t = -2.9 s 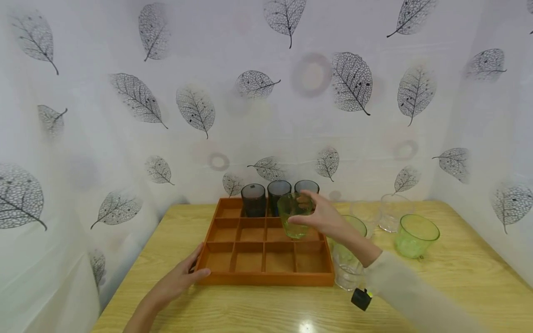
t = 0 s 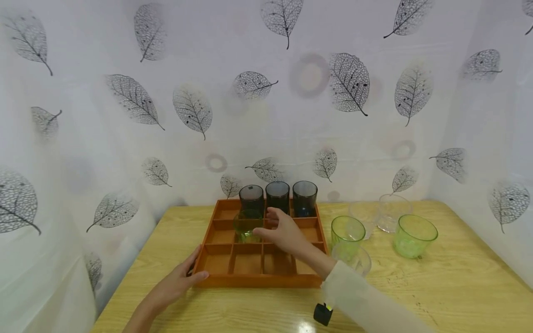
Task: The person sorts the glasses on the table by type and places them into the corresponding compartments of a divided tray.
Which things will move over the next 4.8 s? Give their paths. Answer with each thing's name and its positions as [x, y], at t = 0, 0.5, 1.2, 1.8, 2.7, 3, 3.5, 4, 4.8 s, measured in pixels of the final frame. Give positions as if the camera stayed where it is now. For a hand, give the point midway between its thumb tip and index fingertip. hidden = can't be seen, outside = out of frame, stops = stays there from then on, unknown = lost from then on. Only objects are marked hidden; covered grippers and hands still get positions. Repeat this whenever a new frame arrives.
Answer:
right hand: [261, 218] [281, 222] [329, 218] [369, 217] [425, 217] [433, 218] [429, 226] [423, 228] [424, 226]

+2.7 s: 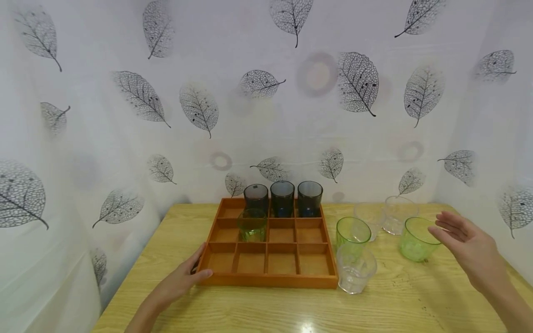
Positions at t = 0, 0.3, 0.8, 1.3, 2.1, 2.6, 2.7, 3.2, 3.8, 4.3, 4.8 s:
green glass cup: [420, 239] [420, 239] [420, 239] [420, 240] [426, 238] [428, 232] [428, 231] [413, 222] [395, 212] [377, 205] [351, 202]
right hand: [433, 220] [442, 221] [437, 229] [431, 231] [432, 229] [433, 219] [433, 217] [422, 210] [403, 199] [384, 191] [355, 187]

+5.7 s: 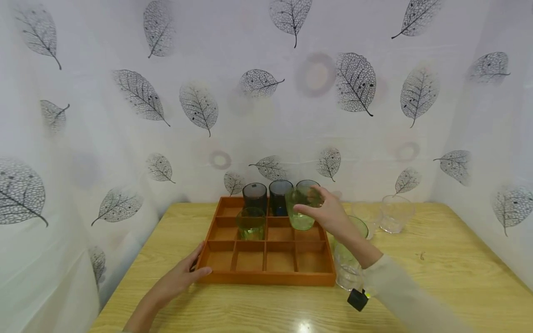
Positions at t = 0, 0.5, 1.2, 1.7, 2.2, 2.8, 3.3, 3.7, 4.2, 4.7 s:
green glass cup: [302, 209] [286, 210] [281, 221] stops
right hand: [303, 195] [286, 199] [281, 211] [284, 212] [296, 208] [328, 208] [358, 212] [361, 220] [359, 227] [354, 229]

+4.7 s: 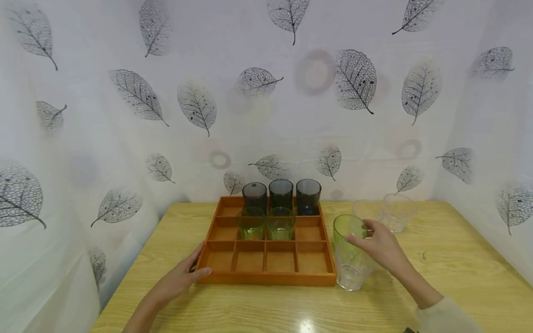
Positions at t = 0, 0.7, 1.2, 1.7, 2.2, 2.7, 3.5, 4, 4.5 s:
green glass cup: [349, 236] [344, 233] [344, 230] [340, 218] [326, 214] [316, 216] [312, 222] stops
right hand: [354, 229] [345, 224] [343, 220] [340, 207] [324, 202] [316, 205] [312, 213] [315, 213] [330, 213]

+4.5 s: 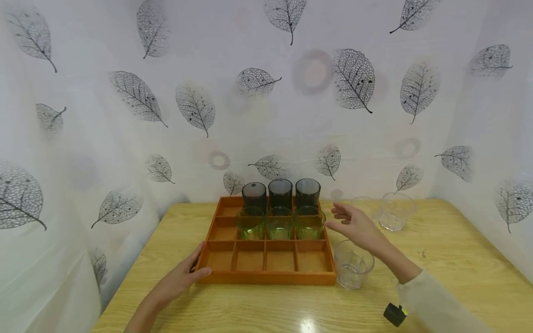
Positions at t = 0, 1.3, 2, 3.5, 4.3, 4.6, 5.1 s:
clear glass cup: [353, 265] [353, 265] [353, 265] [353, 264] [351, 252] [350, 244] [330, 237]
right hand: [329, 213] [359, 230] [363, 243] [349, 256] [348, 237] [347, 229] [327, 225]

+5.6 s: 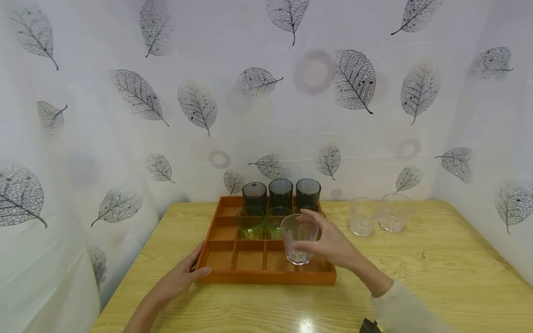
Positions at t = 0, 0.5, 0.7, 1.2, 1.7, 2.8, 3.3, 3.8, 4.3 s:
clear glass cup: [299, 240] [276, 241] [265, 241] [253, 241] [249, 248] [248, 253] stops
right hand: [296, 227] [272, 229] [261, 229] [249, 230] [246, 240] [298, 234] [329, 229] [360, 226] [376, 225]

